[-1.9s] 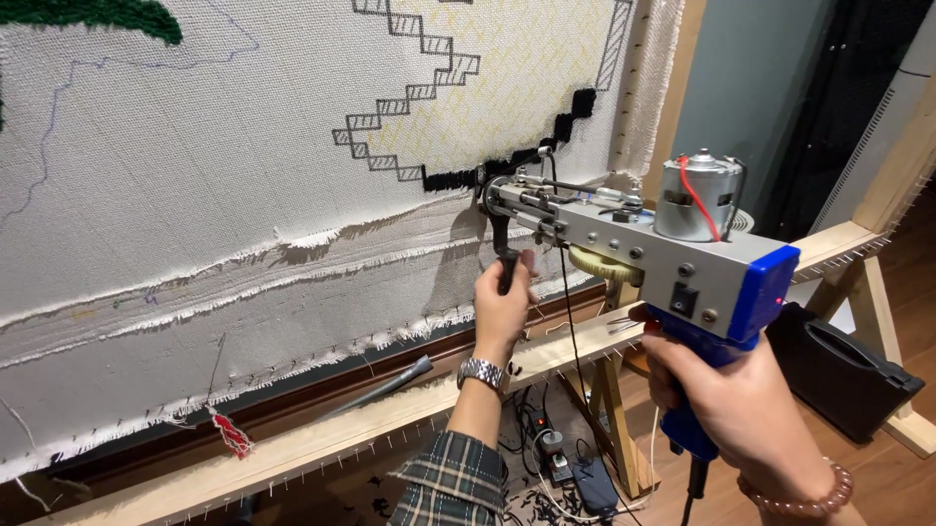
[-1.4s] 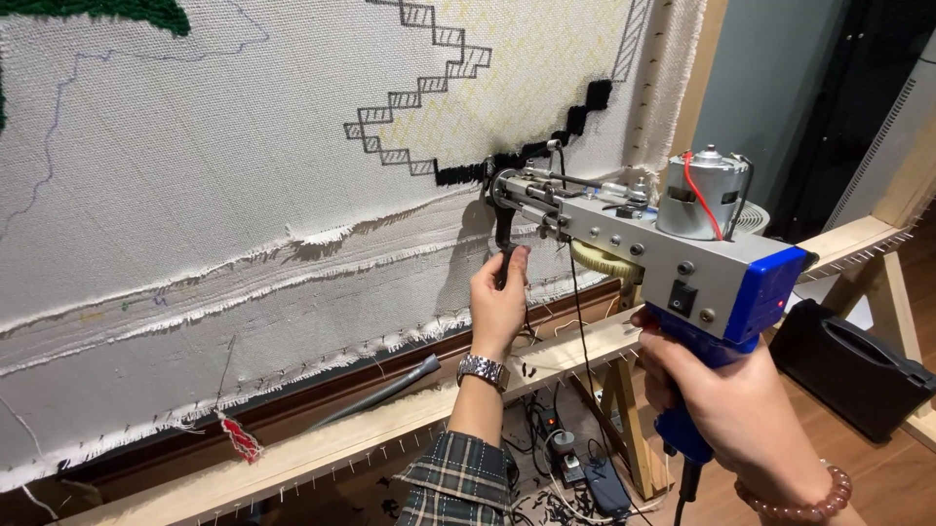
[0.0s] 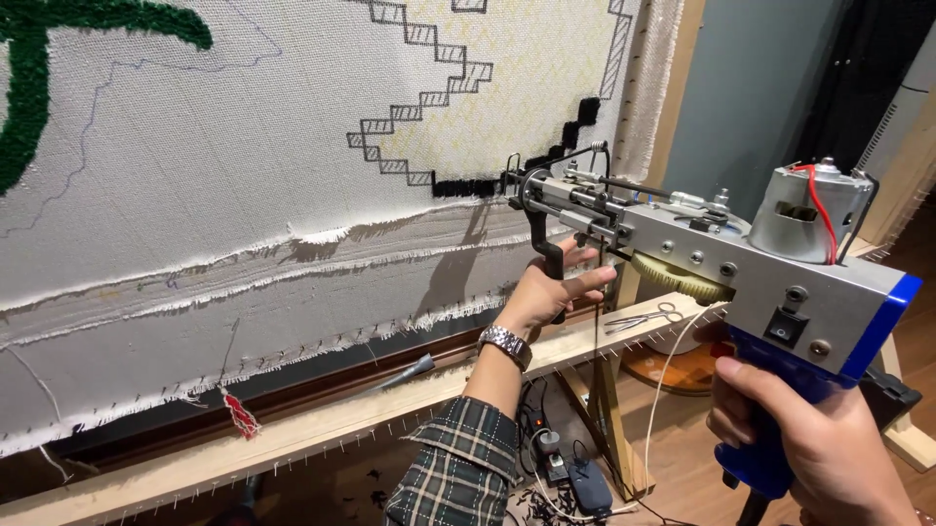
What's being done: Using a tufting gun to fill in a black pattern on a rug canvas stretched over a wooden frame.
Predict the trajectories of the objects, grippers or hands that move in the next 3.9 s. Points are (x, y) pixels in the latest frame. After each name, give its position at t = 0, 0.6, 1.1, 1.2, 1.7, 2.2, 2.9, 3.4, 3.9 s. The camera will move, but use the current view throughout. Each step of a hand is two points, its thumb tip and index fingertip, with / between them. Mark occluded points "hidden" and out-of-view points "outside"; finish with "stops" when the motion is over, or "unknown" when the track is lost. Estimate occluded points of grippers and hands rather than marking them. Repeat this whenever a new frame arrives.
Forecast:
silver and blue tufting gun: (753, 285) (774, 292) (799, 300) (805, 303) (810, 318) (814, 333) (775, 300) (736, 280) (723, 270)
left hand: (608, 271)/(575, 236) (610, 261)/(610, 260) (617, 275)/(623, 261) (622, 276)/(629, 268) (631, 298)/(632, 294) (644, 318)/(648, 318) (607, 295)/(615, 284) (597, 290)/(592, 293) (595, 285)/(591, 283)
right hand: (714, 358)/(734, 365) (734, 365)/(754, 387) (760, 373)/(768, 378) (767, 378)/(762, 390) (776, 391)/(745, 382) (789, 413)/(765, 412) (741, 375)/(754, 374) (710, 351)/(729, 359) (697, 340)/(702, 352)

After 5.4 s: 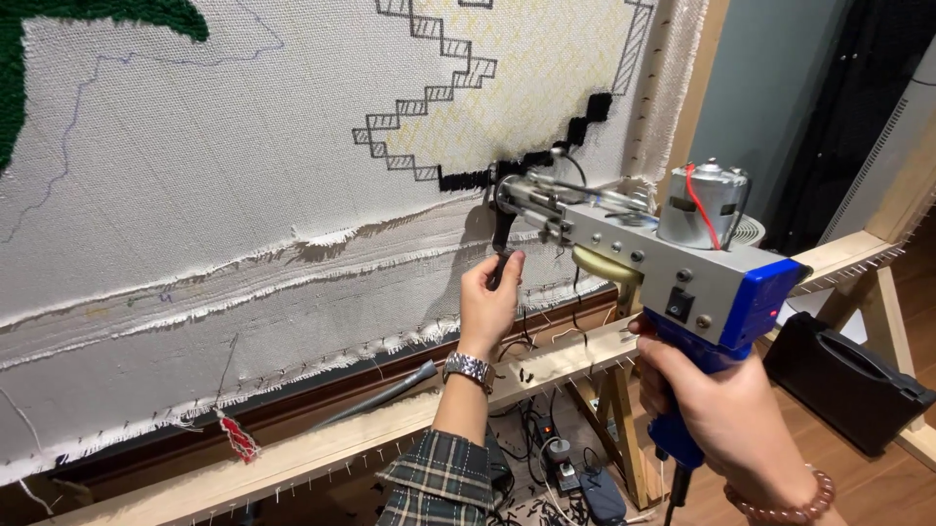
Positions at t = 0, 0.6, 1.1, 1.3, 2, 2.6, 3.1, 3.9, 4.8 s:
silver and blue tufting gun: (670, 273) (705, 276) (794, 299) (807, 298) (762, 297) (732, 286) (690, 272) (719, 261) (780, 293)
left hand: (519, 255)/(521, 283) (537, 256)/(543, 270) (624, 270)/(635, 269) (630, 280)/(633, 283) (611, 290)/(616, 285) (602, 273)/(600, 269) (582, 258)/(581, 260) (600, 254)/(601, 249) (629, 292)/(637, 280)
right hand: (639, 339)/(641, 341) (674, 348)/(679, 365) (759, 378)/(771, 373) (776, 377)/(790, 377) (735, 372)/(759, 384) (707, 362)/(725, 378) (662, 339)/(664, 342) (687, 337)/(725, 364) (756, 374)/(757, 356)

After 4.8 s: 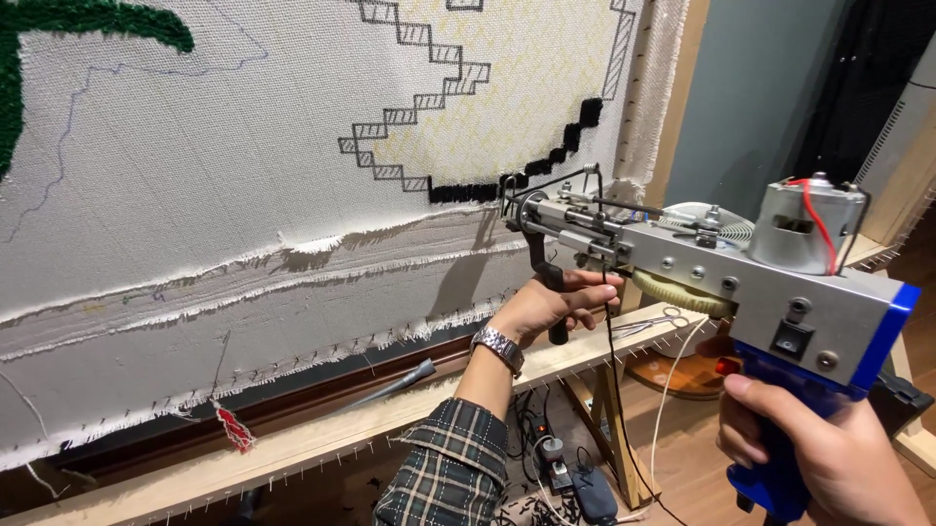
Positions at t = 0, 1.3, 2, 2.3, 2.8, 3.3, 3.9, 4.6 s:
silver and blue tufting gun: (753, 297) (670, 281) (665, 260) (675, 260) (744, 291) (760, 297) (729, 289) (733, 305)
left hand: (609, 294)/(620, 282) (570, 260)/(575, 264) (563, 244)/(564, 251) (569, 241)/(568, 250) (606, 277)/(616, 272) (609, 292)/(618, 278) (599, 292)/(608, 277) (607, 288)/(601, 287)
right hand: (725, 376)/(728, 358) (645, 346)/(652, 361) (630, 324)/(623, 324) (638, 327)/(641, 341) (715, 368)/(733, 370) (728, 375)/(743, 381) (701, 365)/(716, 371) (712, 380)/(724, 392)

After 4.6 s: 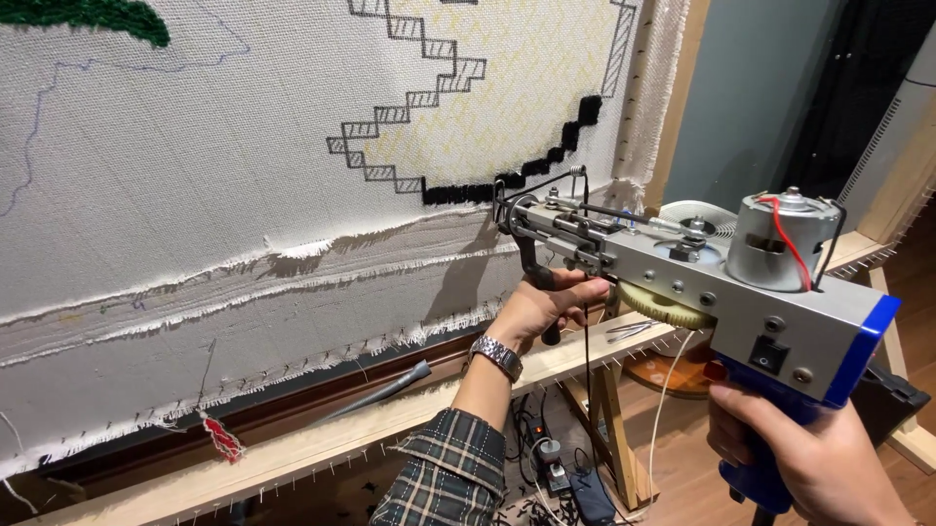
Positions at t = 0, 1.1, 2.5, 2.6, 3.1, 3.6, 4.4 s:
silver and blue tufting gun: (734, 307) (723, 298) (667, 270) (670, 268) (678, 265) (722, 283) (814, 311)
left hand: (605, 289)/(598, 288) (598, 278)/(590, 278) (534, 244)/(543, 256) (536, 250)/(542, 255) (538, 235)/(548, 249) (576, 264)/(565, 245) (630, 302)/(636, 268)
right hand: (713, 384)/(726, 396) (699, 372)/(719, 387) (637, 338)/(627, 339) (637, 335)/(630, 336) (640, 335)/(634, 334) (689, 357)/(711, 374) (862, 363)/(766, 371)

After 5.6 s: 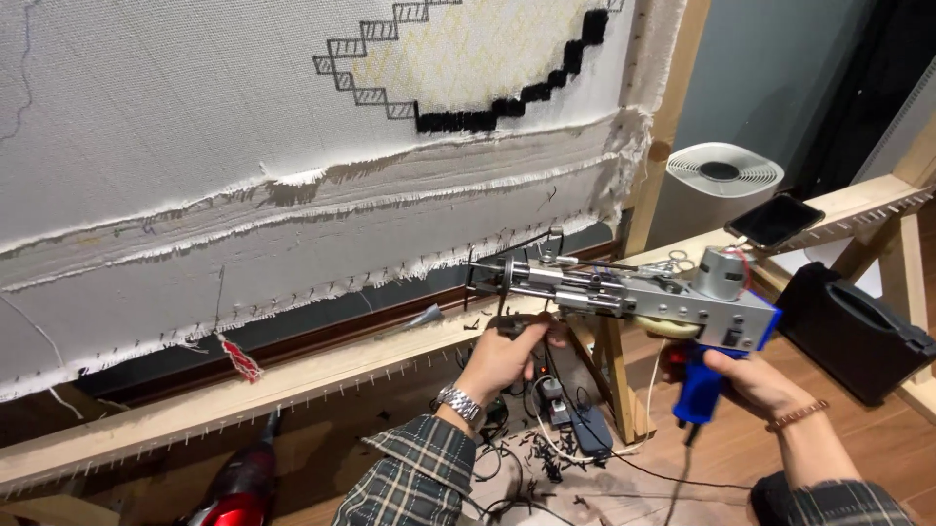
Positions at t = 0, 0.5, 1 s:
silver and blue tufting gun: (673, 311) (606, 371) (658, 435)
left hand: (543, 322)/(563, 346) (527, 370)/(515, 393) (624, 423)/(605, 435)
right hand: (707, 360)/(684, 334) (785, 294)/(720, 304) (791, 333)/(785, 351)

